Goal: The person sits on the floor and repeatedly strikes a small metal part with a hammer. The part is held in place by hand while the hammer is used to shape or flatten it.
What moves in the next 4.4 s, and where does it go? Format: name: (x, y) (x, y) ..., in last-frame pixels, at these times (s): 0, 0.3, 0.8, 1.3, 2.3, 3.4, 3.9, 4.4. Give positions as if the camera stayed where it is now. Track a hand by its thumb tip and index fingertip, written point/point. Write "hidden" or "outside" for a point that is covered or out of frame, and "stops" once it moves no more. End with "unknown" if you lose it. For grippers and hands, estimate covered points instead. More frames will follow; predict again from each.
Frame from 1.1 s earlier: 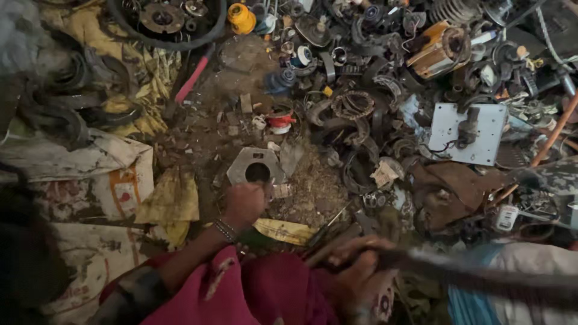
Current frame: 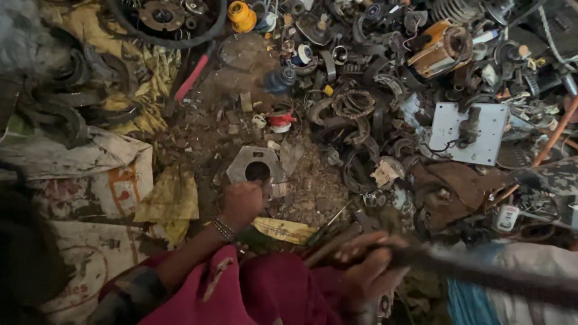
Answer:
long curved metal blade: (479, 274) (312, 196) (296, 190) (286, 184) (430, 259) (456, 284) (472, 194) (309, 178)
left hand: (261, 192)/(255, 193) (261, 189)/(250, 195) (266, 192)/(254, 196) (258, 192)/(255, 194) (258, 194)/(251, 196) (254, 202)/(249, 203) (250, 189)/(242, 195) (244, 208)/(244, 196)
right hand: (368, 247)/(361, 244) (308, 232)/(309, 235) (300, 230)/(302, 232) (304, 232)/(305, 232) (329, 240)/(329, 236) (337, 245)/(335, 243) (352, 229)/(360, 225) (292, 220)/(294, 225)

